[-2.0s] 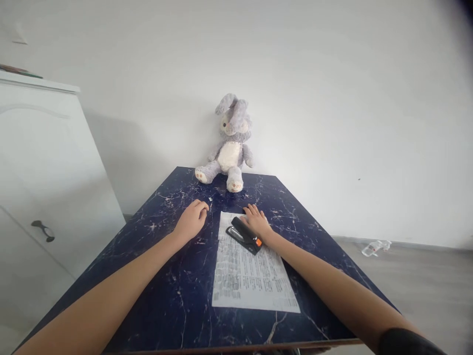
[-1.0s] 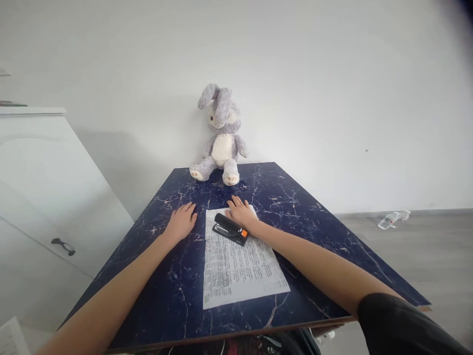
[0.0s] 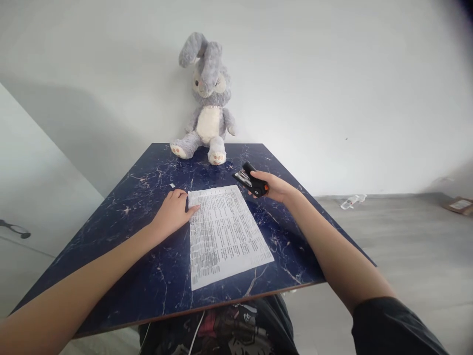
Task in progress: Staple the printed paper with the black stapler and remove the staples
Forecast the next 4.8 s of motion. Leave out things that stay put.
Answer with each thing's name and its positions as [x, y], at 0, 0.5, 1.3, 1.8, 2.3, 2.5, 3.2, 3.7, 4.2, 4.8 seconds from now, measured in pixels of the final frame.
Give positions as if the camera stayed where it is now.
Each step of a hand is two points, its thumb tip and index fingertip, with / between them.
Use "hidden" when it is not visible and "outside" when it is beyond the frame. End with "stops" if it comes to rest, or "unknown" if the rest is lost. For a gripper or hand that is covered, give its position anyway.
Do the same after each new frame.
black stapler: [251, 180] [267, 190] [257, 203] [253, 204] [254, 205] [254, 206] [258, 202] [253, 188] [245, 190] [226, 205]
printed paper sheet: [224, 235] [216, 221] [213, 222] [211, 224] [210, 226] [210, 227] [212, 231] [215, 237] [218, 237] [227, 231]
left hand: [199, 206]/[192, 198] [189, 192]/[188, 183] [188, 191]/[190, 185] [190, 193]/[193, 188] [190, 193]/[194, 188] [190, 194]/[194, 189] [195, 196]/[196, 192] [193, 201]/[189, 192] [205, 232]/[209, 209] [208, 217]/[208, 202]
right hand: [250, 174]/[244, 177] [262, 182]/[262, 195] [261, 214]/[248, 207] [254, 212]/[250, 213] [252, 213]/[250, 214] [251, 213]/[249, 215] [251, 202]/[254, 209] [247, 172]/[245, 187] [239, 188]/[240, 188] [221, 205]/[229, 206]

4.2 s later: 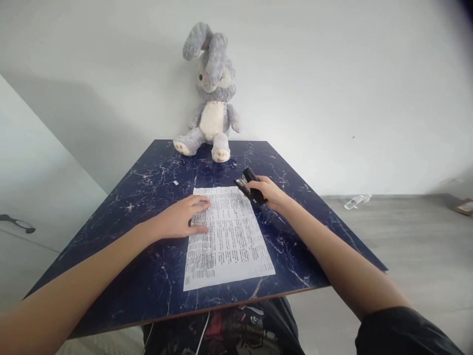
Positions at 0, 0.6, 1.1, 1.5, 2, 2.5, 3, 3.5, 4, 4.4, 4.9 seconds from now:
black stapler: [251, 187] [231, 203] [234, 205] [235, 207] [235, 207] [234, 207] [229, 203] [227, 198] [226, 204] stops
printed paper sheet: [224, 237] [233, 231] [229, 232] stops
small strip of staples: hidden hidden hidden hidden hidden hidden hidden hidden [201, 202] [214, 221] [259, 176]
left hand: [209, 230]/[213, 206] [212, 215]/[212, 199] [210, 214]/[211, 202] [210, 214]/[212, 201] [208, 211]/[211, 202] [210, 212]/[212, 195] [207, 203]/[207, 191] [206, 201]/[211, 197] [203, 204]/[203, 200] [210, 225]/[211, 223] [180, 186]/[183, 181]
right hand: [244, 185]/[245, 185] [226, 203]/[234, 204] [232, 215]/[228, 205] [246, 217]/[235, 212] [239, 191]/[236, 201] [248, 216]/[234, 207] [233, 211]/[218, 201] [230, 205]/[212, 204] [224, 209]/[224, 198] [217, 228]/[212, 223] [264, 178]/[257, 177]

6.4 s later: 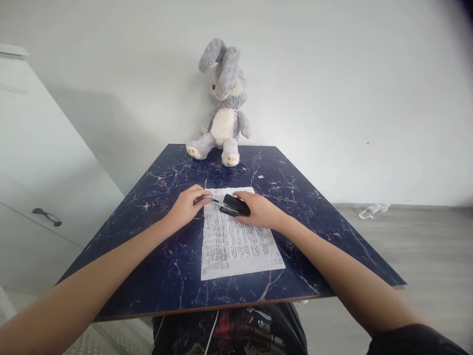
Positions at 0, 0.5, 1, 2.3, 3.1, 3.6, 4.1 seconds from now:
black stapler: [235, 206] [236, 208] [237, 207] [237, 207] [238, 208] [228, 211] [261, 212]
printed paper sheet: [237, 234] [237, 234] [237, 234] [237, 234] [237, 234] [237, 234] [270, 231]
left hand: [211, 199]/[214, 197] [220, 209]/[222, 206] [219, 208]/[222, 206] [219, 208]/[220, 209] [212, 211]/[216, 212] [217, 208]/[218, 202] [211, 199]/[212, 197]
right hand: [236, 217]/[234, 201] [240, 214]/[237, 209] [240, 214]/[237, 209] [241, 215]/[237, 209] [241, 214]/[240, 210] [229, 219]/[226, 212] [264, 220]/[265, 214]

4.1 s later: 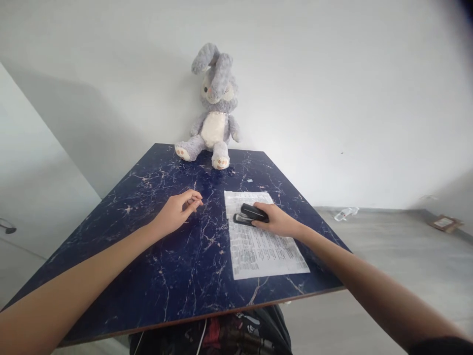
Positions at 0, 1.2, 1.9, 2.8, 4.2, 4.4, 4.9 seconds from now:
black stapler: [251, 216] [177, 223] [177, 223] [267, 185] [273, 216] [273, 219] [270, 220]
printed paper sheet: [260, 235] [181, 252] [233, 246] [225, 239] [220, 229] stops
left hand: [201, 202]/[202, 201] [141, 169]/[148, 172] [192, 197]/[194, 202] [199, 205]/[198, 202] [198, 197]/[201, 191] stops
right hand: [254, 224]/[254, 218] [159, 194]/[170, 178] [210, 193]/[216, 181] [264, 185]/[256, 179] [276, 223]/[263, 218] [274, 225]/[258, 220] [269, 226]/[258, 226]

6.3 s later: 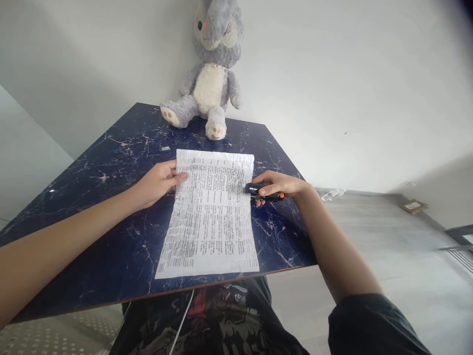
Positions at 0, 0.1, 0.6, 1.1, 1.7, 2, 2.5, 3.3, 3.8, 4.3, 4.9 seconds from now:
black stapler: [265, 191] [264, 191] [264, 191] [265, 191] [264, 182] [251, 176] [221, 192] [222, 194] [220, 182] [224, 187] [222, 188]
left hand: [192, 175]/[196, 166] [192, 175]/[196, 167] [192, 175]/[197, 167] [192, 175]/[196, 166] [191, 179]/[191, 161] [194, 198]/[203, 190] [205, 207]/[212, 185] [204, 207]/[206, 180] [197, 174]/[204, 178] [189, 172]/[191, 171] [205, 200]/[203, 207]
right hand: [259, 195]/[254, 198] [259, 195]/[254, 199] [258, 195]/[254, 198] [257, 194]/[255, 198] [258, 172]/[256, 185] [249, 183]/[245, 177] [221, 198]/[229, 197] [227, 207]/[216, 194] [233, 186]/[212, 180] [228, 194]/[230, 191] [212, 209]/[201, 213]

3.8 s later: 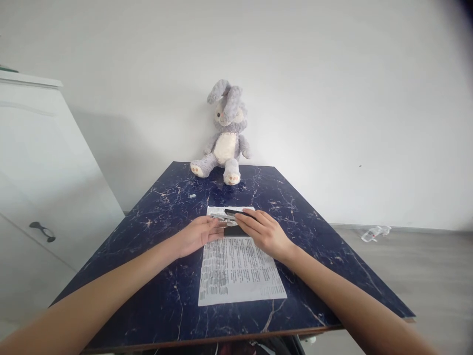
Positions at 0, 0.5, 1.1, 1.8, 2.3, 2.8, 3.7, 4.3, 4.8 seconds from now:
black stapler: [239, 223] [243, 228] [242, 229] [242, 229] [242, 229] [242, 229] [241, 228] [241, 228] [238, 240]
small strip of staples: hidden hidden [229, 241] [251, 213] [263, 199] stops
small strip of staples: [192, 195] [192, 195] [192, 195] [192, 195] hidden hidden [220, 223] hidden hidden
left hand: [221, 218]/[226, 221] [215, 216]/[215, 215] [228, 241]/[226, 248] [196, 209]/[196, 202] [196, 208]/[199, 200] [197, 207]/[198, 210] [222, 226]/[224, 224] [224, 229]/[227, 225] [230, 244]/[229, 230]
right hand: [251, 228]/[233, 223] [247, 235]/[249, 232] [234, 250]/[225, 253] [271, 209]/[265, 205] [268, 211]/[262, 207] [269, 211]/[264, 208] [243, 237]/[237, 224] [243, 236]/[239, 227] [240, 245]/[235, 234]

